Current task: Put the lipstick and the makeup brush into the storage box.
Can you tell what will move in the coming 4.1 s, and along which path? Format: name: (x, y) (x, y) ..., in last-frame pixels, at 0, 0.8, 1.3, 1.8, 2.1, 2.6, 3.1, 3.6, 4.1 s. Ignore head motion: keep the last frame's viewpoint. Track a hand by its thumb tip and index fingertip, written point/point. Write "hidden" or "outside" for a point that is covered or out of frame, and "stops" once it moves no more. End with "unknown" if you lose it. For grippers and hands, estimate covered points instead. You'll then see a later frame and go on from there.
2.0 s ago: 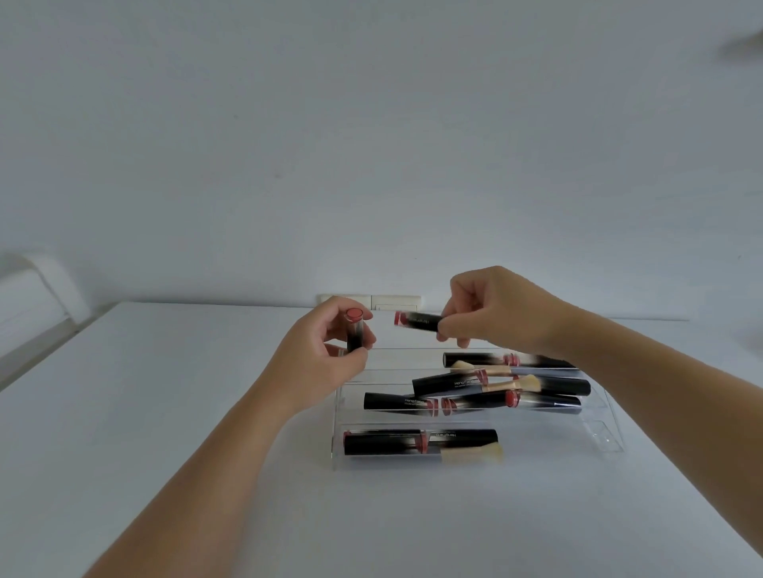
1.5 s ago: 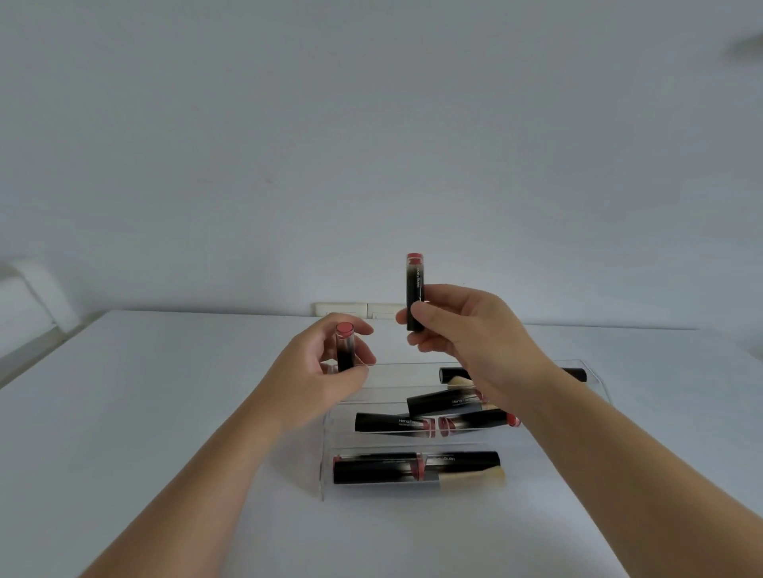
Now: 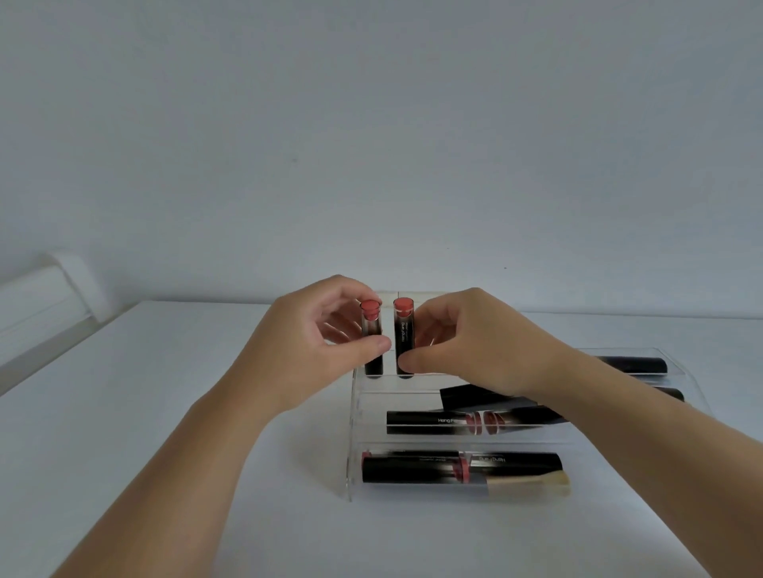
black lipstick with mauve top: (523, 358) (523, 358) (523, 358) (523, 358) (523, 358) (521, 368) (503, 321) (519, 345) (518, 308)
left hand: (386, 343)/(380, 308) (381, 357)/(393, 305) (390, 363)/(385, 319) (401, 363)/(401, 306) (410, 351)/(409, 307) (407, 348)/(404, 313) (404, 351)/(404, 316) (405, 354)/(406, 314) (404, 358)/(407, 315)
right hand: (396, 362)/(398, 351) (392, 360)/(396, 358) (392, 361)/(393, 357) (397, 363)/(395, 347) (467, 336)/(453, 329) (486, 367)/(466, 373) (491, 301)/(470, 284) (527, 341)/(531, 323) (540, 329)/(526, 317)

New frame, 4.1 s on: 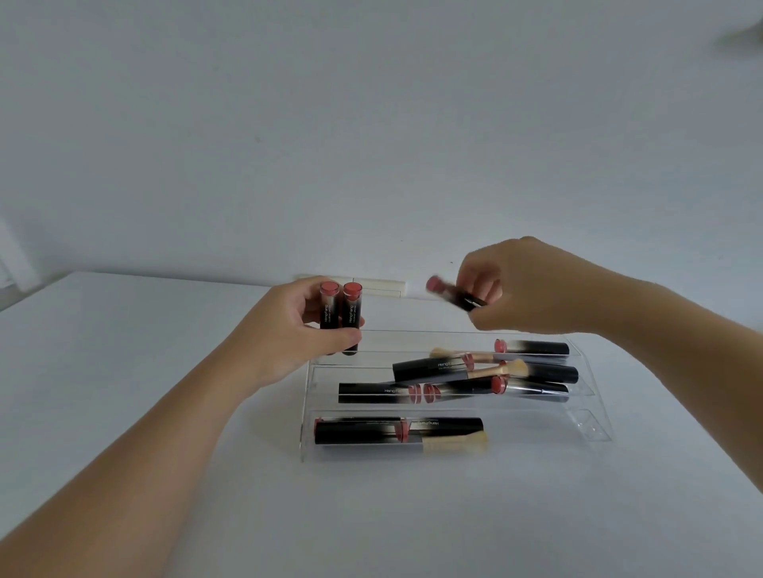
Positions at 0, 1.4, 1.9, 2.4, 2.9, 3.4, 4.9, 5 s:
black lipstick with mauve top: (458, 296) (371, 320) stops
black lipstick with red top: (532, 348) (532, 348) (532, 348) (532, 348) (532, 348) (541, 340) (413, 323) (413, 323)
left hand: (357, 336)/(363, 297) (357, 335)/(365, 300) (353, 339)/(364, 304) (356, 343)/(363, 305) (367, 360)/(366, 323) (368, 360)/(370, 324) stops
right hand: (474, 315)/(464, 304) (352, 348)/(348, 327) (365, 342)/(364, 325) (375, 339)/(376, 317) (499, 342)/(492, 332) (514, 337)/(505, 333) (425, 311)/(392, 275) (425, 313)/(391, 286)

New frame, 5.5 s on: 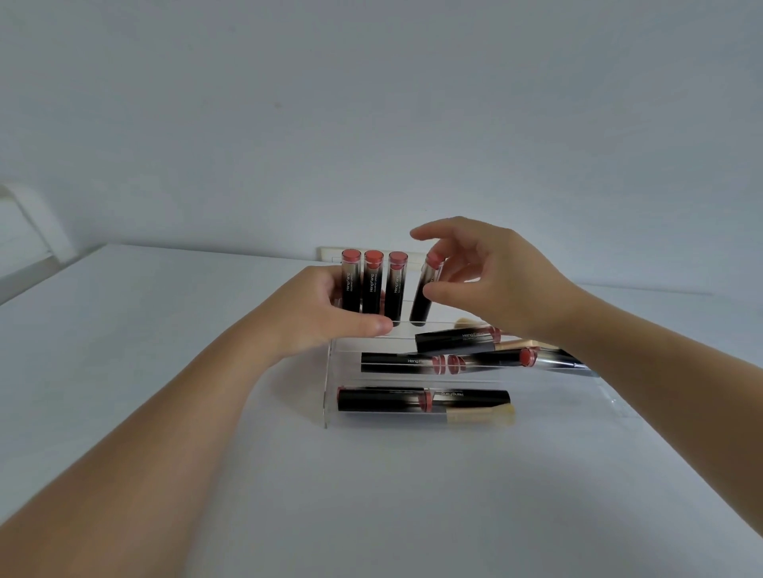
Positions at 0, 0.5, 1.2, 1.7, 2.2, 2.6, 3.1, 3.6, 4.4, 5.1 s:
makeup brush with gray handle: (466, 323) (466, 323) (466, 323) (466, 323) (466, 323) (466, 323) (466, 323) (466, 323) (526, 329) (533, 270)
left hand: (391, 328)/(395, 292) (392, 327)/(397, 292) (391, 327)/(398, 292) (389, 322)/(397, 286) (381, 316)/(390, 288) (379, 312)/(389, 287) (382, 314)/(392, 287) (386, 319)/(390, 289) stops
right hand: (429, 287)/(409, 237) (420, 299)/(400, 234) (416, 310)/(394, 243) (395, 306)/(390, 217) (396, 303)/(384, 208) (395, 305)/(384, 208) (396, 309)/(386, 212) (441, 289)/(432, 230) (460, 319)/(473, 326) (502, 216)/(514, 224)

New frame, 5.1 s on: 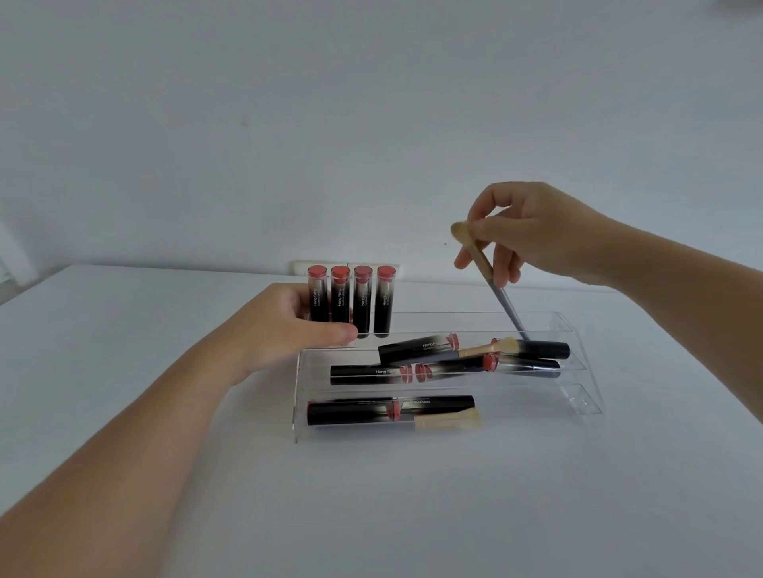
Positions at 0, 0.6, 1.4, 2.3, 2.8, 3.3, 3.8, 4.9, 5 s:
makeup brush with gray handle: (490, 279) (526, 272) (508, 316) (502, 335) stops
makeup brush with gray handle: (459, 353) (459, 353) (459, 353) (459, 353) (459, 353) (459, 375) (459, 402) (455, 408) (455, 408)
black lipstick with rose top: (418, 348) (418, 348) (418, 348) (418, 348) (418, 348) (415, 349) (417, 351) (452, 341) (453, 342)
black lipstick with rose top: (371, 374) (371, 374) (371, 374) (371, 374) (371, 374) (371, 374) (389, 372) (374, 374) (375, 374)
left hand: (355, 334)/(360, 311) (356, 333)/(360, 311) (354, 333)/(358, 314) (355, 333)/(361, 311) (326, 297)/(323, 269) (328, 334)/(308, 330) (378, 357)/(369, 358) (370, 358)/(396, 337) (355, 355)/(396, 349)
right hand: (459, 229)/(471, 236) (544, 248)/(525, 226) (529, 317)/(515, 316) (520, 313)/(509, 325) (462, 335)/(457, 323) (432, 342)/(435, 333) (434, 341)/(433, 341) (469, 334)/(471, 330) (470, 332)/(470, 329)

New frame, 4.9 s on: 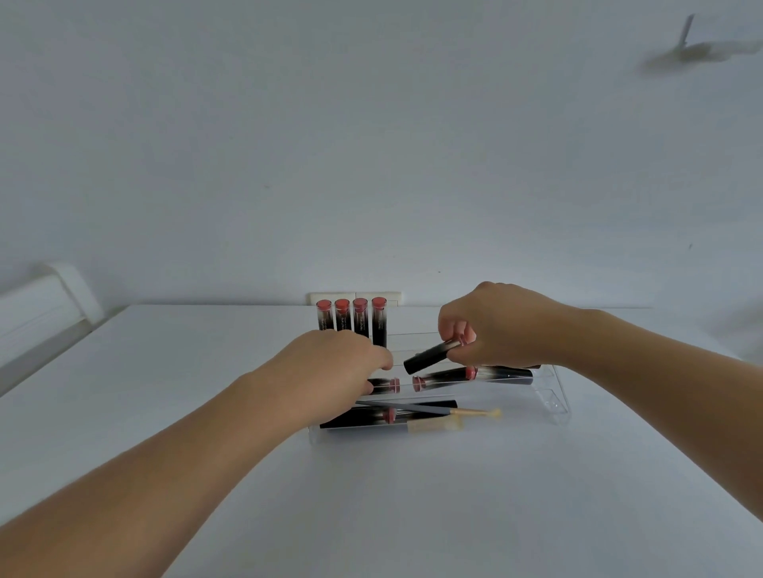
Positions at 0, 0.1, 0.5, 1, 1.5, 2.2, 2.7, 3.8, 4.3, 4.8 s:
black lipstick with rose top: (434, 355) (434, 356) (434, 358) (430, 350) (394, 352) (369, 364) (355, 359) (345, 360) stops
black lipstick with rose top: (374, 386) (375, 385) (369, 388) (348, 376) (324, 363) stops
left hand: (371, 372)/(392, 355) (358, 370)/(392, 365) (341, 353)/(390, 369) (368, 355)/(363, 354) (321, 351)/(336, 337) (325, 370)/(328, 333) (326, 373)/(326, 325) (325, 372)/(328, 323) (329, 373)/(322, 318) (330, 373)/(321, 326)
right hand: (449, 349)/(450, 345) (450, 348)/(448, 345) (452, 354)/(447, 351) (437, 344)/(427, 337) (393, 341)/(382, 321) (363, 369)/(351, 327) (346, 363)/(347, 329) (343, 364)/(339, 326) stops

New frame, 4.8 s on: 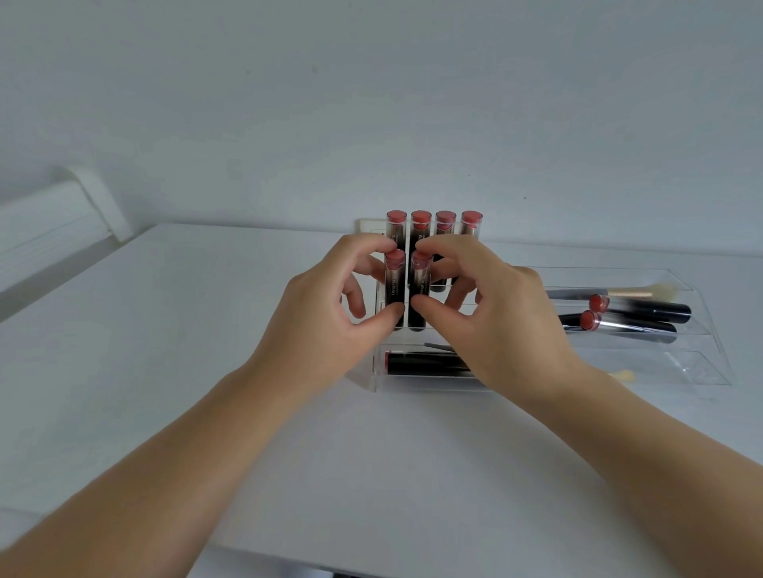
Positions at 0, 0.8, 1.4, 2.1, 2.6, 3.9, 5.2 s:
black lipstick with red top: (570, 321) (570, 321) (570, 321) (570, 321) (570, 321) (558, 325) (540, 291)
left hand: (401, 307)/(394, 243) (400, 307)/(396, 238) (399, 309)/(395, 241) (396, 295)/(367, 232) (415, 331)/(401, 266) (411, 333)/(404, 273) (414, 332)/(403, 273)
right hand: (417, 297)/(416, 246) (415, 295)/(416, 249) (417, 297)/(417, 244) (518, 279)/(515, 272) (596, 315)/(561, 321) (522, 318)/(512, 312) (517, 272)/(539, 260)

